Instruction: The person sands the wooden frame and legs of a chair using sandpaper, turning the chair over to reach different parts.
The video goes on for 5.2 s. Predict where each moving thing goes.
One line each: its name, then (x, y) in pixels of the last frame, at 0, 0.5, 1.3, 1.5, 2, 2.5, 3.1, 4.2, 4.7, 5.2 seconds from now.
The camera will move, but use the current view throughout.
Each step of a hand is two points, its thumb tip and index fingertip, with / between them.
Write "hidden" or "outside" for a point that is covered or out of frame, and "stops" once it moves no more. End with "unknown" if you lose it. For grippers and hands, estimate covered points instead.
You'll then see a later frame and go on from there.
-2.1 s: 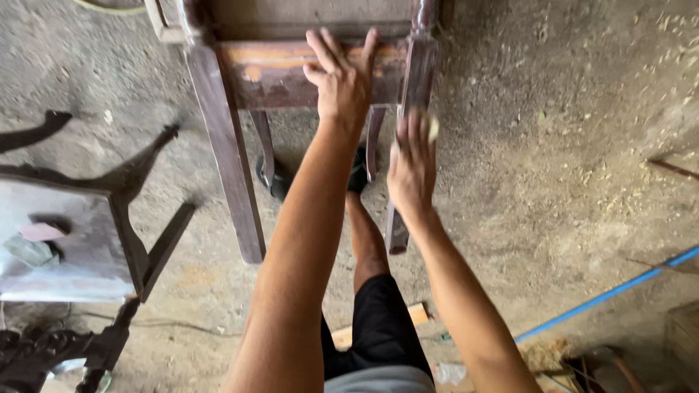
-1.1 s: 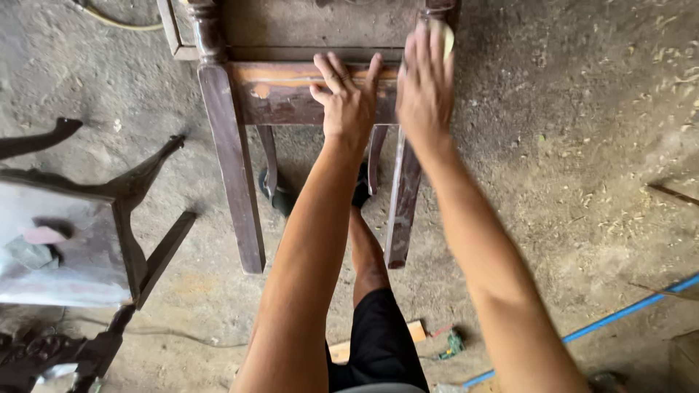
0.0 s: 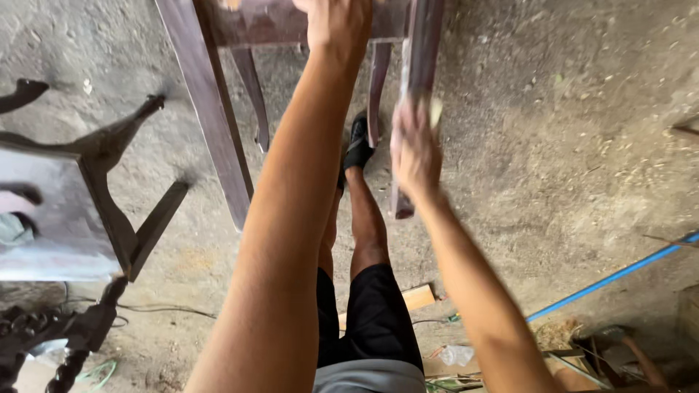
folded piece of yellowish sandpaper: (433, 112) (431, 241) (426, 202) (426, 164) (429, 199) (421, 192) (423, 192) (417, 214) outside (319, 4)
right hand: (404, 120)/(405, 100) (409, 259)/(415, 239) (400, 218)/(405, 191) (401, 201)/(400, 175) (411, 229)/(409, 206) (405, 225)/(411, 202) (409, 214)/(415, 191) (402, 233)/(404, 208) (413, 19)/outside (311, 62)/(287, 26)

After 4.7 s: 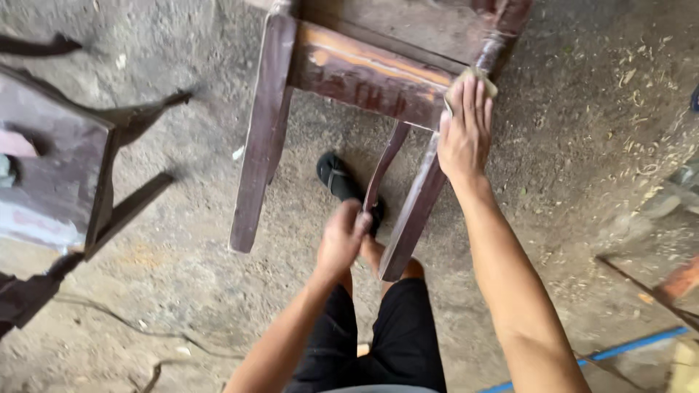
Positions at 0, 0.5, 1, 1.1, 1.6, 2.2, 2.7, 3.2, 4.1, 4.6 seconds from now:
folded piece of yellowish sandpaper: (476, 84) (389, 83) (398, 89) (363, 48) (346, 49) (332, 80) (335, 204) (399, 240) (404, 121) (349, 104)
left hand: (365, 217)/(356, 205) (271, 158)/(240, 120) (264, 158)/(240, 116) (268, 161)/(243, 119) (277, 156)/(240, 109) (276, 163)/(247, 98) (305, 190)/(305, 160) (378, 221)/(369, 207) (285, 20)/outside outside
right hand: (447, 116)/(459, 86) (365, 119)/(358, 88) (370, 115)/(364, 84) (342, 84)/(338, 50) (332, 70)/(335, 31) (320, 101)/(317, 78) (352, 210)/(336, 192) (410, 253)/(391, 225) (391, 114)/(404, 102) (354, 111)/(356, 106)

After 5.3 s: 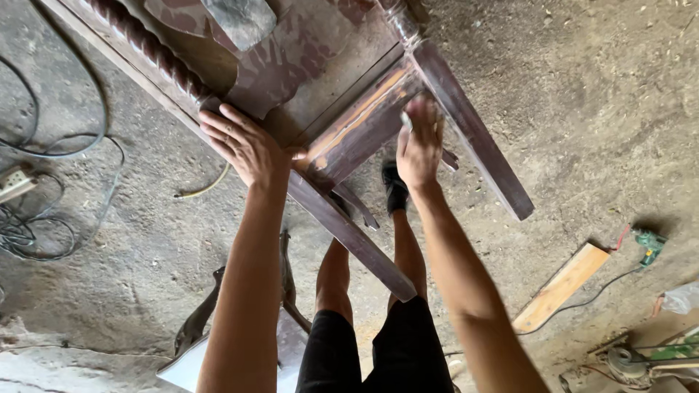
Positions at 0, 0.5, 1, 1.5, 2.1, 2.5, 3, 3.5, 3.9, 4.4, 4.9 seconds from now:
folded piece of yellowish sandpaper: (410, 119) (343, 158) hidden hidden (399, 88) (384, 124) (366, 168) (353, 168) (328, 198) (332, 194) (399, 120)
left hand: (302, 154)/(220, 114) (274, 132)/(234, 103) (276, 135)/(233, 107) (274, 135)/(234, 107) (271, 128)/(233, 102) (268, 127)/(236, 103) (268, 133)/(234, 101) (282, 140)/(241, 104) (278, 140)/(239, 114) unknown
right hand: (395, 130)/(398, 116) (351, 157)/(353, 141) (369, 123)/(368, 109) (361, 122)/(354, 103) (397, 106)/(404, 78) (383, 147)/(382, 130) (370, 157)/(360, 144) (353, 164)/(348, 142) (331, 190)/(318, 166) (340, 205)/(326, 193) (387, 132)/(367, 118)

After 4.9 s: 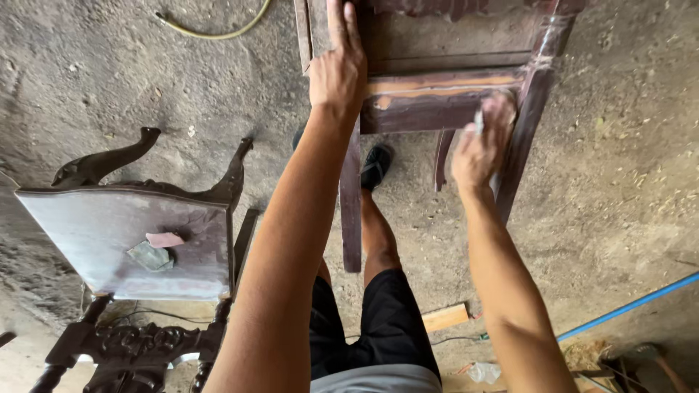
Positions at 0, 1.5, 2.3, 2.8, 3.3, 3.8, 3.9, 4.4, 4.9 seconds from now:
folded piece of yellowish sandpaper: (483, 120) (473, 257) (605, 366) (679, 367) outside outside outside outside hidden
left hand: (323, 56)/(345, 3) (339, 188)/(352, 197) outside outside unknown
right hand: (457, 122)/(462, 97) (476, 264)/(471, 252) (613, 378)/(592, 361) outside/(673, 343) outside outside outside outside unknown

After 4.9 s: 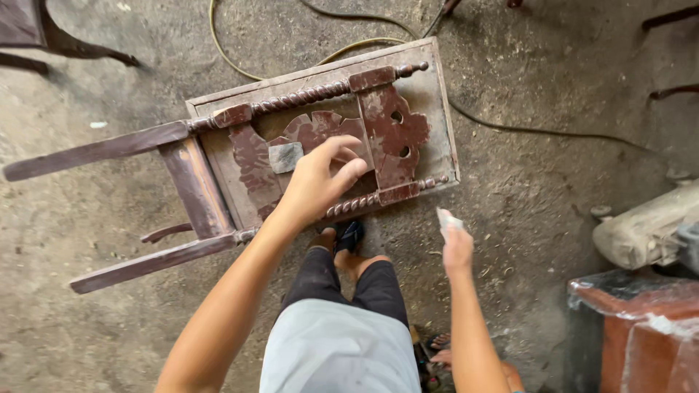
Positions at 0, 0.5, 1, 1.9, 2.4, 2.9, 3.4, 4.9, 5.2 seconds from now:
folded piece of yellowish sandpaper: (449, 222) (391, 147) (380, 133) (377, 90) (411, 135) (414, 113) (419, 131) (384, 145) (382, 145)
left hand: (359, 176)/(350, 151) (366, 167)/(337, 119) (366, 173)/(339, 123) (365, 171)/(337, 122) (364, 169)/(335, 120) (367, 169)/(336, 120) (366, 166)/(332, 118) (359, 160)/(354, 113) (352, 160)/(352, 113)
right hand: (452, 224)/(446, 213) (384, 164)/(382, 146) (375, 149)/(370, 132) (367, 124)/(364, 107) (400, 146)/(399, 127) (408, 135)/(408, 118) (414, 138)/(414, 120) (379, 156)/(370, 143) (377, 157)/(368, 142)

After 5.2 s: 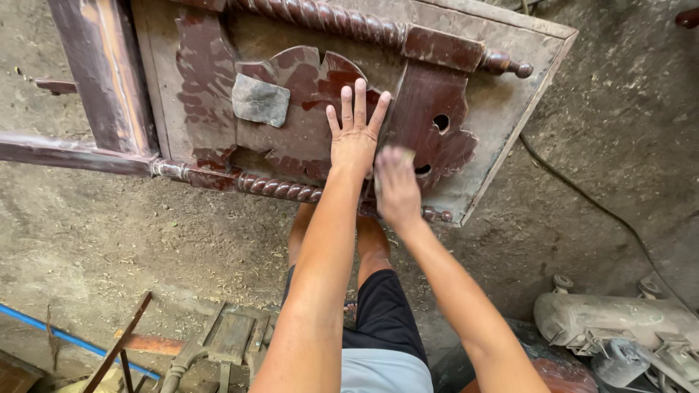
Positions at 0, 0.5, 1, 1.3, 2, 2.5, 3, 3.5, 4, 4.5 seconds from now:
folded piece of yellowish sandpaper: (401, 157) (438, 153) (456, 63) (446, 56) (429, 41) (449, 53) (450, 45) (404, 18) (471, 47) (471, 99)
right hand: (385, 168)/(386, 142) (425, 166)/(429, 141) (432, 82)/(427, 54) (437, 83)/(421, 61) (446, 71)/(422, 51) (454, 75)/(429, 61) (451, 75)/(437, 48) (426, 54)/(408, 30) (481, 59)/(455, 41) (471, 123)/(459, 98)

